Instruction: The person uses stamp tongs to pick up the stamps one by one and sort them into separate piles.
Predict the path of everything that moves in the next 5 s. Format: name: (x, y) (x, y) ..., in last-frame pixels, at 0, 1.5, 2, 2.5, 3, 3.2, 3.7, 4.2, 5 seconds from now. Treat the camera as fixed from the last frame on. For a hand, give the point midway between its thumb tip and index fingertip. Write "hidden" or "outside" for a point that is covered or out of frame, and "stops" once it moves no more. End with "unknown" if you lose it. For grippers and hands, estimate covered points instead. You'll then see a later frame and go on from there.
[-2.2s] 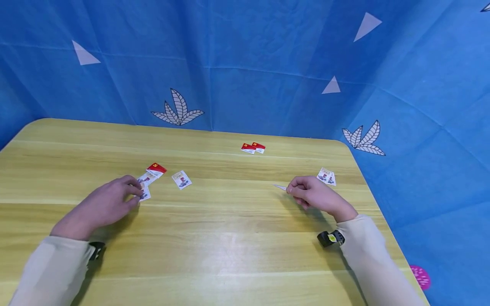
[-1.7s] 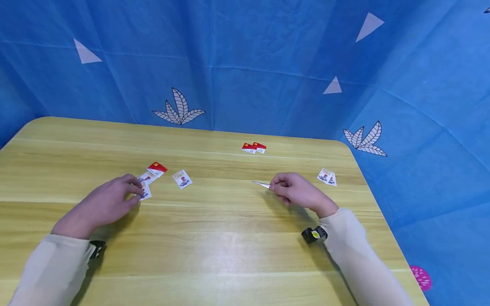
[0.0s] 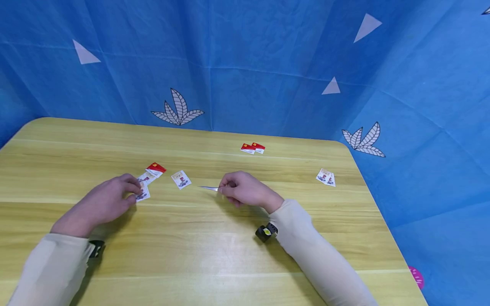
metal stamp tongs: (213, 189) (177, 188) (168, 193) (163, 195) (162, 194) (162, 195) (161, 195) (161, 195) (168, 192)
right hand: (222, 192) (187, 192) (178, 196) (173, 198) (172, 197) (172, 198) (172, 198) (171, 197) (177, 195)

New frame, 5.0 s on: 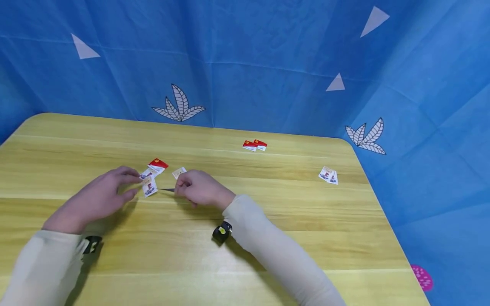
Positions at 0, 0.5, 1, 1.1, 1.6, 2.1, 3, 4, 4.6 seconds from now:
metal stamp tongs: (170, 190) (182, 189) (200, 184) (202, 184) (211, 179) (221, 178) (245, 175) (269, 175) (283, 174)
white illustrated stamp: (149, 186) (160, 185) (176, 178) (179, 178) (188, 172) (199, 170) (224, 166) (250, 164) (264, 162)
left hand: (144, 186) (150, 174) (159, 170) (161, 170) stops
right hand: (179, 193) (192, 191) (208, 187) (210, 186) (219, 183) (229, 181) (253, 178) (276, 179) (289, 179)

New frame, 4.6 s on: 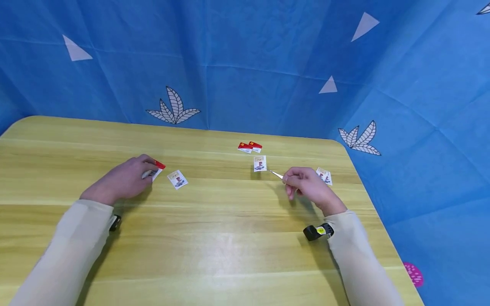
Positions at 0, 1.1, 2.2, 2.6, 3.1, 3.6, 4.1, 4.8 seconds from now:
metal stamp tongs: (279, 176) (311, 178) (333, 177) (338, 178) (339, 177) (338, 182) (339, 179) (319, 174)
white illustrated stamp: (260, 163) (293, 165) (319, 163) (325, 165) (327, 166) (325, 170) stops
right hand: (285, 180) (315, 184) (337, 182) (341, 183) (342, 183) (341, 187) (342, 185) (324, 181)

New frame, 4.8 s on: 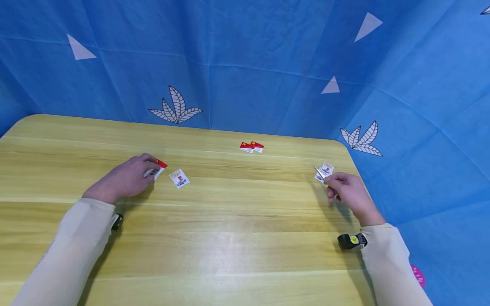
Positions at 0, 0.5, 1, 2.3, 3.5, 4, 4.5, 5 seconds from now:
metal stamp tongs: (321, 173) (298, 176) (276, 174) (237, 171) (191, 167) (180, 168) (175, 170) (175, 168)
right hand: (326, 180) (305, 182) (284, 180) (244, 175) (200, 173) (191, 173) (184, 174) (184, 173)

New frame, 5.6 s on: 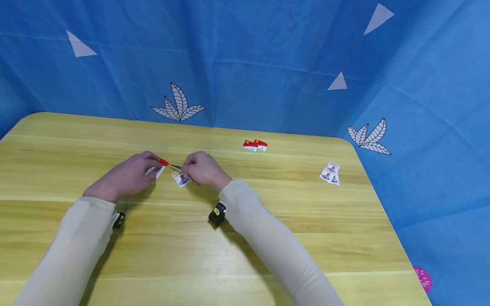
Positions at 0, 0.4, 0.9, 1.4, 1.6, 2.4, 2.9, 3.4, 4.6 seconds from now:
metal stamp tongs: (177, 167) (178, 166) (189, 162) (210, 158) (220, 157) (236, 157) (242, 157) (245, 159) (259, 159)
red and white flag stamp: (162, 164) (160, 162) (169, 159) (189, 153) (199, 152) (215, 152) (221, 151) (225, 154) (240, 154)
left hand: (164, 171) (160, 171) (159, 176) (158, 181) stops
right hand: (186, 171) (187, 170) (199, 166) (218, 162) (227, 161) (242, 161) (249, 162) (251, 164) (264, 164)

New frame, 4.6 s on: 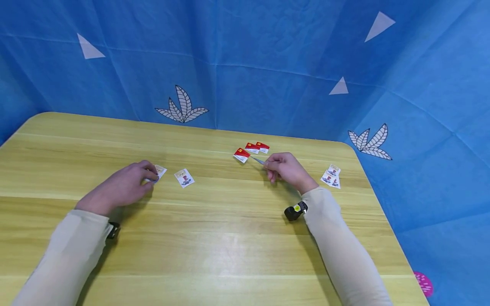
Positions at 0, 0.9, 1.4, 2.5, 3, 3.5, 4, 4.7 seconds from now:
metal stamp tongs: (260, 162) (277, 160) (279, 160) (284, 161) (275, 165) (260, 167) (249, 170) (239, 170)
red and white flag stamp: (242, 156) (260, 151) (262, 153) stops
right hand: (266, 166) (281, 164) (284, 165) (289, 167) (280, 171) (267, 173) (256, 176) (247, 176)

